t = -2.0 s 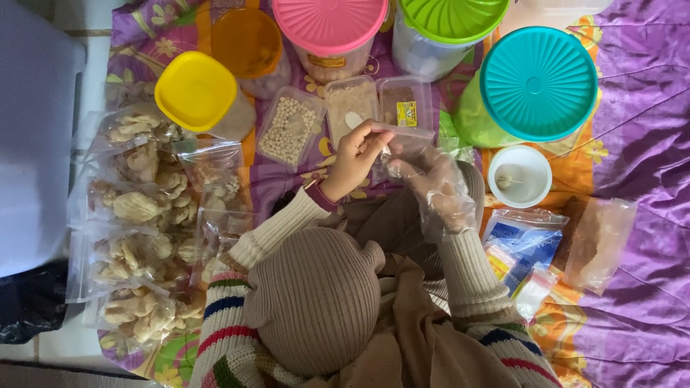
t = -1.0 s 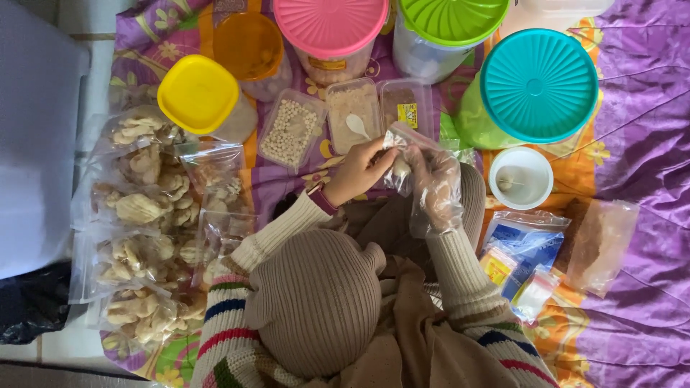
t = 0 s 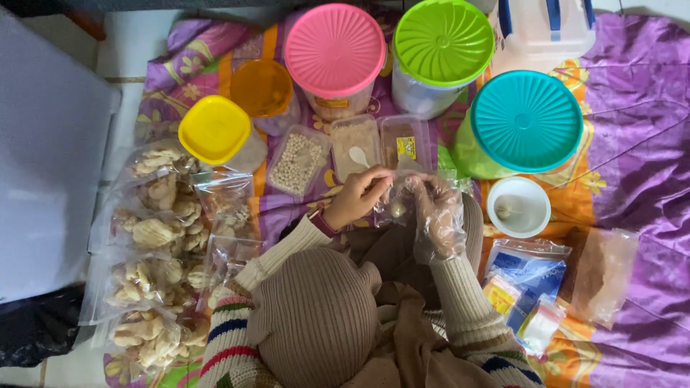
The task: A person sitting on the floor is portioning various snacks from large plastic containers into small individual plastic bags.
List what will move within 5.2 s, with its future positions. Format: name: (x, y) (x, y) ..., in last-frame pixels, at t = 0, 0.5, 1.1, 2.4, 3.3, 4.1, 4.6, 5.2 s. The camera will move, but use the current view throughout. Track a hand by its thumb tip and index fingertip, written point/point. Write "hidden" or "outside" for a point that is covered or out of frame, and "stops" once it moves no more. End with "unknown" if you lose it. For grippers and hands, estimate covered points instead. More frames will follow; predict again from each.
small clear zip bag with a pale round snack: (397, 198) (400, 194) (395, 196) (400, 191) (402, 198) (358, 223) (369, 211) (353, 209)
left hand: (390, 182)/(394, 179) (389, 180)/(392, 182) (390, 184)/(390, 188) (392, 185)/(394, 184) (390, 187)/(390, 184) (353, 219)/(353, 217) (372, 203)/(375, 204) (351, 204)/(340, 190)
right hand: (407, 169)/(411, 167) (406, 177)/(408, 174) (402, 183)/(405, 179) (395, 184)/(398, 180) (420, 189)/(419, 186) (497, 186)/(501, 179) (380, 209)/(393, 185) (469, 178)/(472, 165)

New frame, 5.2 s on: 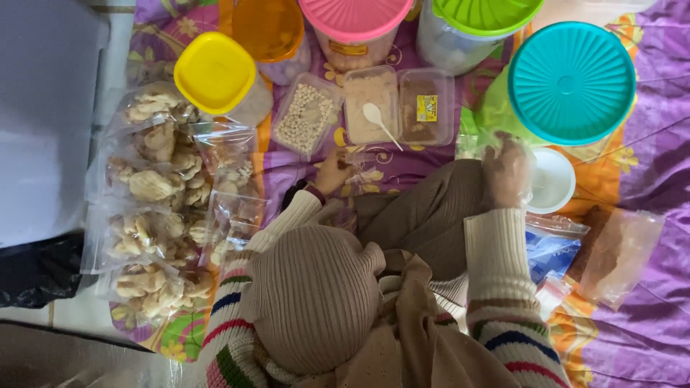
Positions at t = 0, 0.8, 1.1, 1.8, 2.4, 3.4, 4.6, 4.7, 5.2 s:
small clear zip bag with red seal: (477, 144) (395, 147) (395, 168) (391, 172) (391, 173) (389, 190) (387, 180) (387, 181) (380, 178)
left hand: (359, 166)/(349, 150) (390, 130)/(390, 105) (386, 150)/(385, 146) (381, 152)/(376, 151) (382, 158)/(380, 158) (387, 162)/(383, 164) (386, 172)/(374, 161) (384, 172)/(371, 164) (386, 177)/(370, 167)
right hand: (491, 147)/(497, 133) (394, 135)/(394, 133) (388, 150)/(391, 148) (378, 164)/(382, 161) (385, 164)/(385, 151) (381, 171)/(383, 167) (379, 176)/(377, 173) stops

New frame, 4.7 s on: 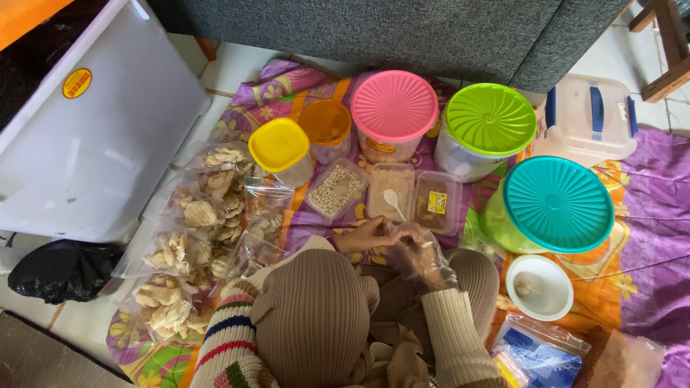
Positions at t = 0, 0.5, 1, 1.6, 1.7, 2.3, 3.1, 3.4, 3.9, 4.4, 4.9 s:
left hand: (396, 241)/(386, 233) (396, 245)/(384, 235) (397, 250)/(383, 234) (393, 252)/(391, 226) (394, 251)/(392, 228) (395, 256)/(395, 229) (392, 263)/(402, 227) (389, 262)/(400, 225) (383, 255)/(397, 219) (386, 257)/(396, 226) (381, 232)/(393, 223)
right hand: (391, 239)/(390, 234) (392, 240)/(391, 235) (397, 240)/(394, 239) (390, 244)/(392, 239) (391, 243)/(393, 237) (388, 245)/(390, 242) (380, 254)/(383, 248) (388, 252)/(392, 248) (389, 247)/(391, 245) (382, 247)/(383, 242) (403, 251)/(408, 248)

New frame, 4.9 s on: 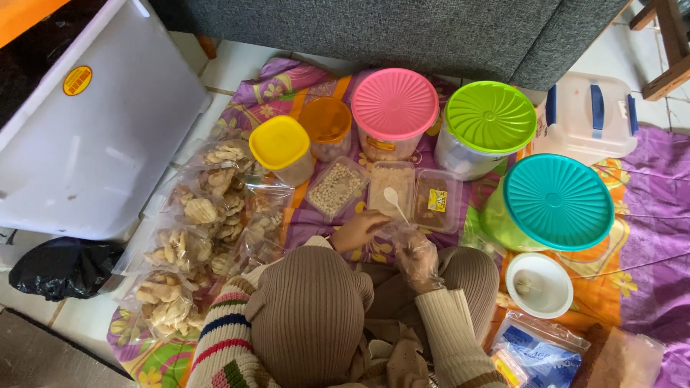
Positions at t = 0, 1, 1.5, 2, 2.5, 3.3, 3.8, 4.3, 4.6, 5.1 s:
small clear zip bag with red seal: (394, 236) (388, 240) (388, 241) (384, 235) (386, 239) (384, 244) (385, 255) (385, 252) (379, 235) (363, 183)
left hand: (382, 229)/(394, 220) (383, 233)/(388, 226) (384, 235)/(385, 227) (374, 226)/(379, 220) (381, 253)/(397, 219) (383, 261)/(392, 238) (389, 265)/(399, 239) (387, 272)/(398, 244) (385, 252)/(394, 224) (374, 186)/(373, 162)
right hand: (403, 249)/(409, 246) (381, 233)/(384, 234) (384, 239)/(384, 237) (384, 242)/(377, 228) (389, 253)/(393, 250) (394, 235)/(398, 230) (371, 266)/(376, 257) (370, 262)/(384, 261) (371, 252)/(381, 246) (370, 177)/(368, 167)

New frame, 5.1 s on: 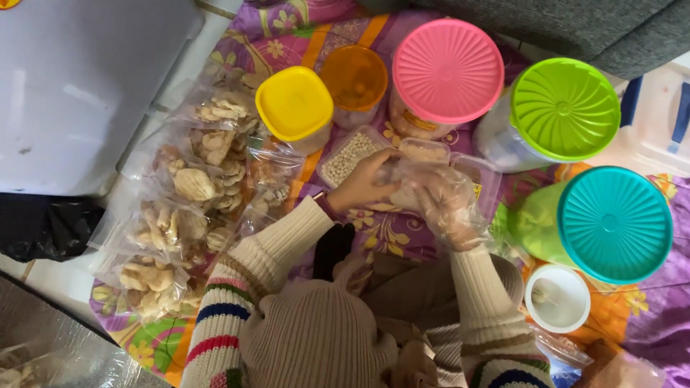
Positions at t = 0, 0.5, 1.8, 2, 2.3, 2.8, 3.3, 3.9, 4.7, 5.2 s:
small clear zip bag with red seal: (397, 183) (376, 154) (378, 167) (382, 167) (377, 160) (354, 154) (333, 165) (352, 159) (393, 122) (398, 118)
round pink ribbed lid: (447, 70) (446, 68) (447, 58) (447, 62) (542, 33) (556, 93) stops
handful of golden-brown snack pieces: hidden hidden hidden hidden hidden hidden hidden (441, 101) (462, 67) (428, 98)
left hand: (406, 184)/(410, 154) (386, 170)/(383, 130) (394, 189)/(387, 144) (396, 187)/(389, 144) (389, 171)/(384, 144) (363, 166)/(357, 139) (344, 183)/(337, 146) (366, 174)/(356, 137) (411, 140)/(392, 100) (415, 134)/(401, 99)
right hand: (411, 185)/(409, 169) (427, 126)/(435, 103) (422, 98)/(435, 103) (433, 100)/(438, 105) (573, 95)/(568, 89) (471, 76)/(491, 67) (421, 87)/(426, 73) (426, 109)/(424, 96) (442, 79)/(446, 58) (413, 118)/(412, 99)

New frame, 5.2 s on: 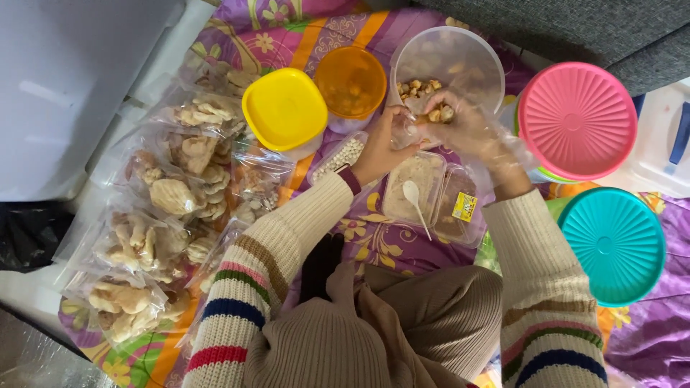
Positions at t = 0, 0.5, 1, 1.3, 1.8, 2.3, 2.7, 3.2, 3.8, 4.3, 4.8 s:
small clear zip bag with red seal: (405, 130) (411, 134) (418, 139) (424, 144) (428, 151) (430, 149) (424, 147) (422, 141) (423, 137) (424, 147) (419, 149)
handful of golden-brown snack pieces: (440, 113) (444, 125) (443, 134) (449, 139) (444, 153) (455, 141) (468, 120) (455, 126) (438, 137) (432, 146) (425, 149)
left hand: (422, 148)/(409, 111) (424, 149)/(412, 108) (431, 158)/(418, 115) (431, 160)/(425, 116) (437, 165)/(436, 116) (440, 163)/(439, 116) (435, 160)/(432, 112) (431, 153)/(423, 104) (431, 164)/(423, 103) stops
right hand: (422, 134)/(423, 113) (419, 138)/(425, 127) (431, 156)/(421, 133) (429, 154)/(422, 137) (424, 157)/(425, 153) (431, 161)/(434, 143) (486, 112)/(460, 101) (469, 122)/(446, 114) (426, 146)/(424, 120) (423, 149)/(413, 133) (421, 147)/(417, 135)

